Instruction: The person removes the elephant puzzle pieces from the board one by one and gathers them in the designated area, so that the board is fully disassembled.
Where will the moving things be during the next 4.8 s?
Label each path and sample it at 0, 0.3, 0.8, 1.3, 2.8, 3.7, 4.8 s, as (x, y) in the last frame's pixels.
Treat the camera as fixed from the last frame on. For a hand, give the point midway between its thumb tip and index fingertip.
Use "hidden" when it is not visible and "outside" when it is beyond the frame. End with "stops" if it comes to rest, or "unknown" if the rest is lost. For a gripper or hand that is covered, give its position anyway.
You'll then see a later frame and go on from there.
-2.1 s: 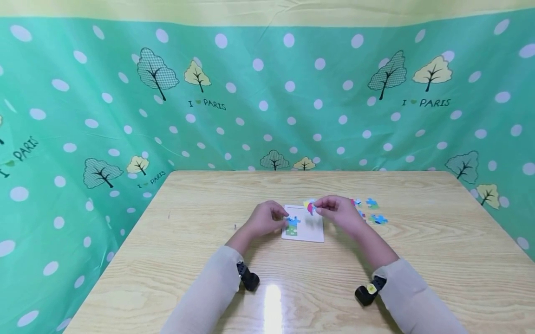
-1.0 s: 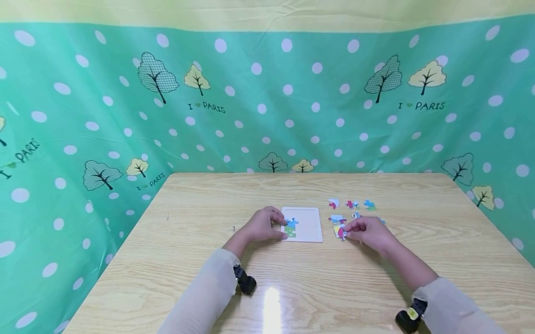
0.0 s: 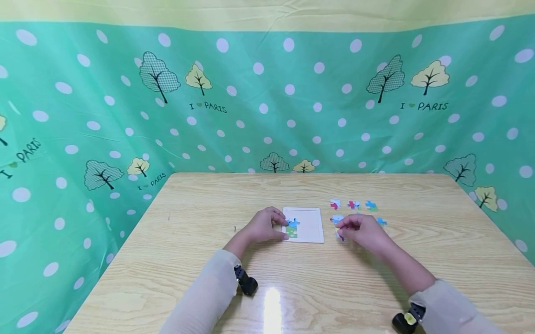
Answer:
blue puzzle piece: (293, 224) (293, 224) (293, 224) (293, 224) (292, 224) (298, 219) (323, 216)
right hand: (336, 231) (331, 222) (310, 218) (297, 218) (294, 220) (298, 215) (325, 213)

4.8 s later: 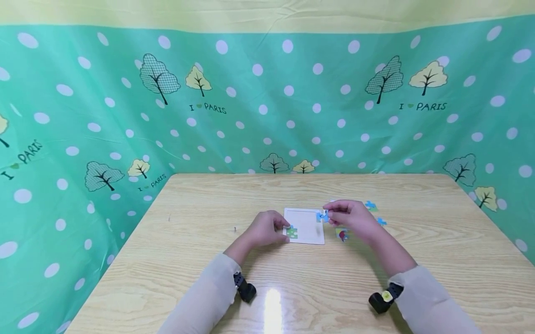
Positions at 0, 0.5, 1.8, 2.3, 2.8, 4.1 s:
blue puzzle piece: (323, 216) (338, 218) (365, 235) stops
right hand: (324, 213) (341, 214) (366, 238) (365, 238) (360, 230) (311, 226)

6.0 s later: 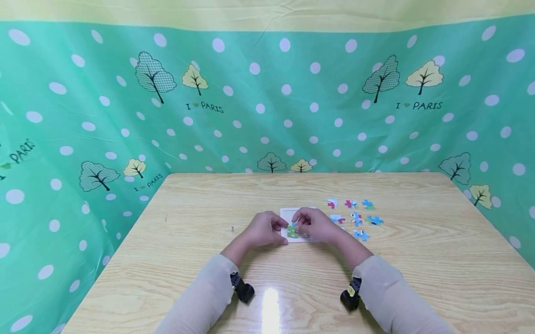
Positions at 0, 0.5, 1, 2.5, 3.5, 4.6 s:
green puzzle piece: (293, 230) (299, 229) (308, 225) (359, 223) (381, 235) (380, 236)
right hand: (293, 227) (299, 223) (309, 219) (361, 219) (382, 229) (381, 233)

